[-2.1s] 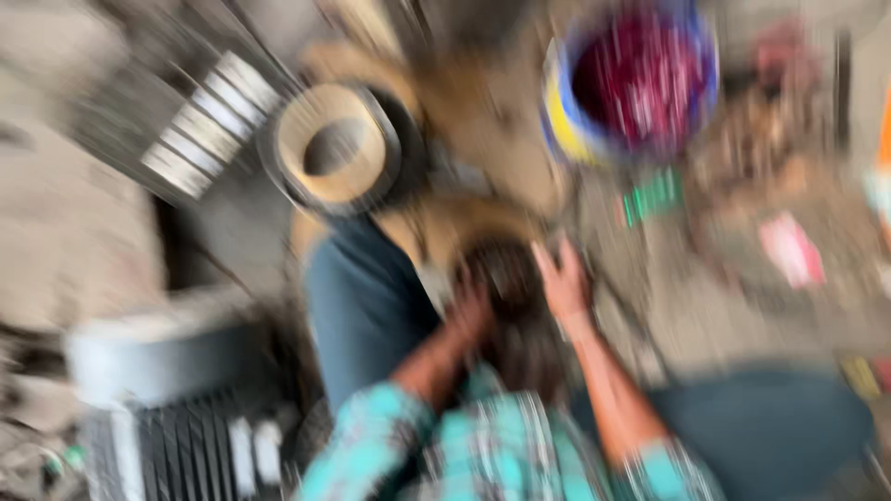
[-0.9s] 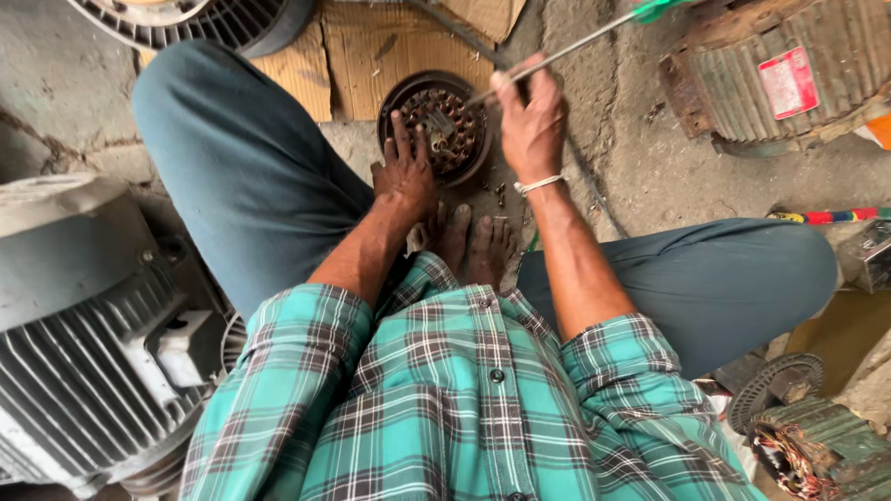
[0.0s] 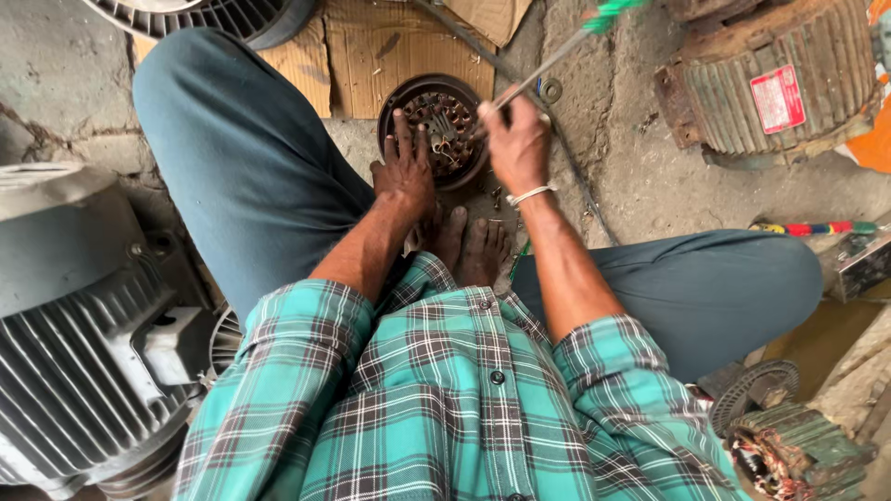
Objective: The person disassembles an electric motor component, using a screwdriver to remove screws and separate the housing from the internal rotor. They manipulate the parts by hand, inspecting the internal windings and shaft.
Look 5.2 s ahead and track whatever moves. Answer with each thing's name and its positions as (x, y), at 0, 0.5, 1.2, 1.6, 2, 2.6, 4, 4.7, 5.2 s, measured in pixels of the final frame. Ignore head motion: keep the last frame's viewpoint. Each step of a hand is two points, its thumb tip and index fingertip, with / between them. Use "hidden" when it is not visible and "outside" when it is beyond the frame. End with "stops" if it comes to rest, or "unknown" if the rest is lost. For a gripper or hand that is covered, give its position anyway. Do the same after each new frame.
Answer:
long green-handled screwdriver: (560, 54) (596, 42) (592, 43) (614, 51) (604, 77) (550, 22) (579, 100) (623, 48) (529, 44)
left hand: (429, 187)/(421, 119) (436, 201)/(423, 120) (433, 196)/(424, 120) (432, 197)/(427, 119) (443, 204)/(423, 116) (446, 203)/(423, 118) (444, 200)/(426, 122) (450, 199)/(427, 120) (451, 192)/(426, 118)
right hand: (490, 97)/(500, 105) (502, 90)/(512, 96) (490, 91)/(500, 96) (519, 80)/(531, 76) (513, 92)/(521, 94) (537, 78)/(520, 95) (515, 95)/(503, 102) (547, 77)/(537, 74) (525, 125)/(537, 113)

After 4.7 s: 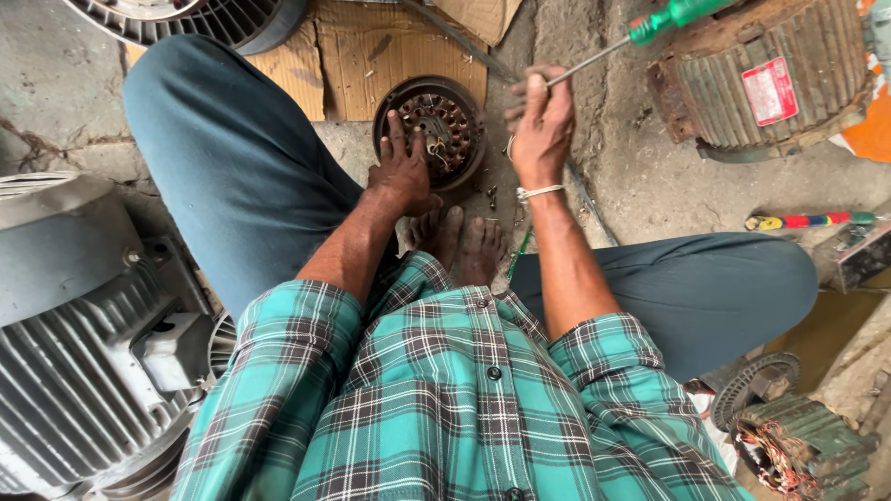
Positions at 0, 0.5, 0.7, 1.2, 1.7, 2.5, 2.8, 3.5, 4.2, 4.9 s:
long green-handled screwdriver: (610, 50) (520, 46) stops
left hand: (441, 205)/(417, 126) (442, 198)/(416, 124) (440, 198)/(416, 124) (435, 198)/(416, 123) (439, 199)/(416, 121) (432, 188)/(430, 132) (430, 169)/(435, 132) (436, 200)/(429, 130) (423, 185)/(428, 126) (426, 184)/(429, 133)
right hand: (534, 82)/(524, 79) (515, 129)/(527, 116) (467, 137)/(455, 116) (457, 139)/(428, 118) (464, 137)/(437, 120) (464, 146)/(436, 123) (467, 153)/(439, 124) (484, 152)/(487, 108) (449, 170)/(454, 149) (453, 168)/(462, 153)

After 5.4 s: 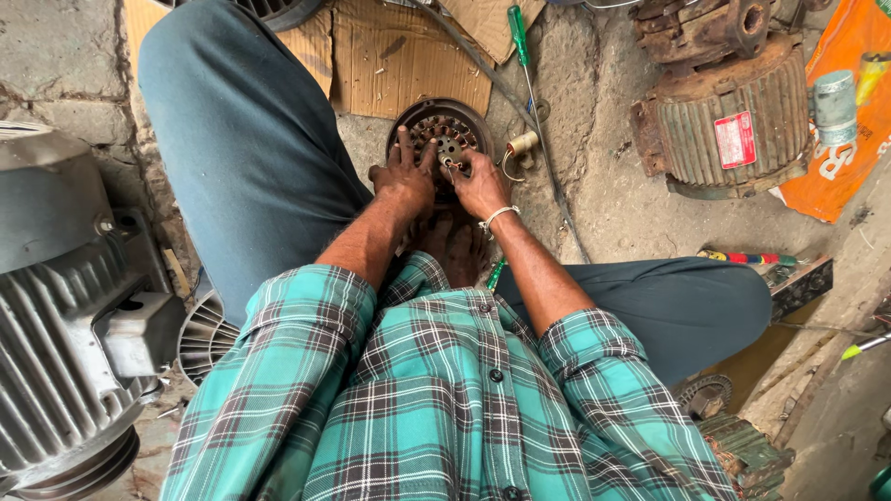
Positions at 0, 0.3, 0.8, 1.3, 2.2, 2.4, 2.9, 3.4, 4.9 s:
left hand: (422, 204)/(432, 140) (424, 197)/(428, 141) (415, 187)/(415, 140) (417, 162)/(426, 117) (413, 159)/(427, 117) (411, 162)/(427, 119) (419, 156)/(429, 122) (414, 164)/(429, 118) (435, 180)/(457, 156)
right hand: (447, 168)/(457, 157) (451, 164)/(462, 161) (452, 155)/(469, 143) (452, 153)/(464, 145) (459, 157)/(463, 141) (454, 156)/(466, 140) (461, 154)/(471, 142) (455, 159)/(462, 146) (461, 176)/(456, 160)

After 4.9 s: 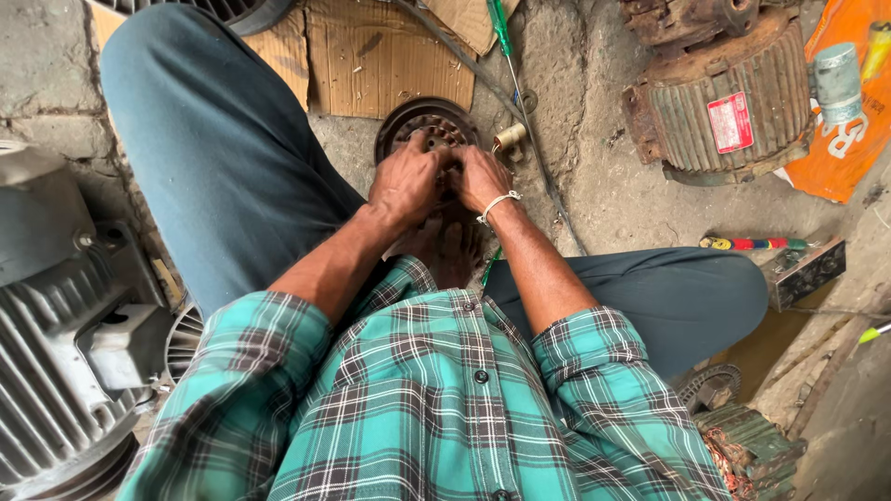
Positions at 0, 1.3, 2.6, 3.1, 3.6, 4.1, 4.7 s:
round motor stator with copper windings, shaft and brown housing: (429, 146) (434, 148) (433, 146) (443, 149) (434, 158) (427, 173) (437, 188)
left hand: (426, 180)/(447, 154) (437, 166)/(436, 154) (443, 180)/(455, 157) (445, 162)/(448, 147) (447, 126)/(442, 117) (450, 138)/(440, 130) (454, 148)/(444, 145)
right hand: (454, 173)/(448, 158) (443, 172)/(444, 163) (452, 177)/(453, 166) (454, 165)/(466, 165) (455, 157)/(463, 164) (445, 183)/(453, 178) (447, 195)/(461, 173)

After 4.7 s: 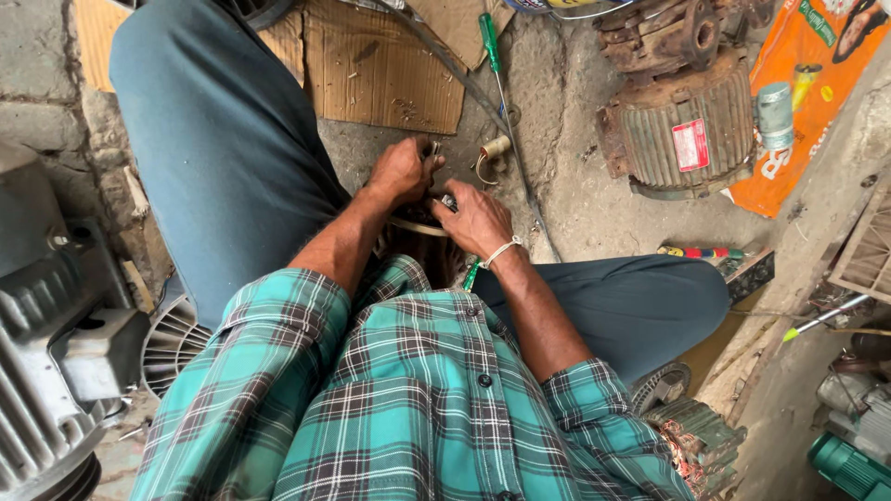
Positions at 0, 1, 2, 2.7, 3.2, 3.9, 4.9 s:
round motor stator with copper windings, shaft and brown housing: (425, 195) (426, 198) (421, 186) (419, 152) (423, 158) (422, 151) (405, 176)
left hand: (443, 157)/(431, 153) (444, 154)/(436, 153) (439, 133)/(426, 128) (409, 182)/(386, 159) (422, 180)/(389, 163) (426, 181)/(392, 164) (408, 188)/(372, 167)
right hand: (437, 202)/(450, 182) (448, 199)/(447, 185) (441, 196)/(445, 196) (443, 170)/(443, 162) (445, 174)/(444, 162) (441, 174)/(441, 163) (450, 185)/(452, 196)

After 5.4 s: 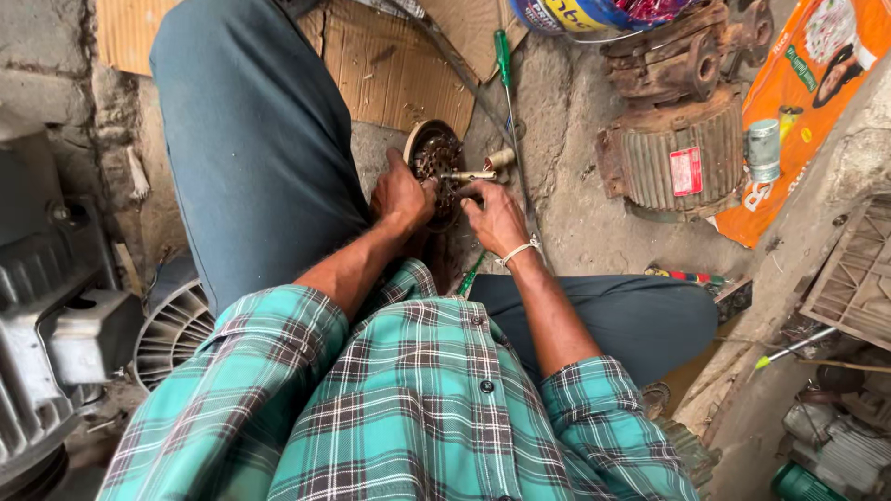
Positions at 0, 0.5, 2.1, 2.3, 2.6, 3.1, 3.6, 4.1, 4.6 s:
round motor stator with copper windings, shaft and brown housing: (439, 173) (452, 145) (455, 123) (451, 160) (439, 175) (442, 175) (447, 172) (452, 178) (462, 182)
left hand: (435, 178)/(398, 156) (433, 147)/(418, 148) (401, 113)/(369, 128) (422, 149)/(382, 148) (445, 189)/(404, 172) (447, 187)/(419, 170) (448, 184)/(418, 171) (449, 186)/(419, 174) (457, 190)/(425, 173)
right hand: (462, 198)/(467, 184) (466, 180)/(464, 163) (461, 137)/(461, 133) (463, 175)/(463, 171) (465, 196)/(463, 184) (466, 191)/(461, 182) (470, 199)/(468, 189) (470, 202)/(469, 189) (485, 211)/(486, 195)

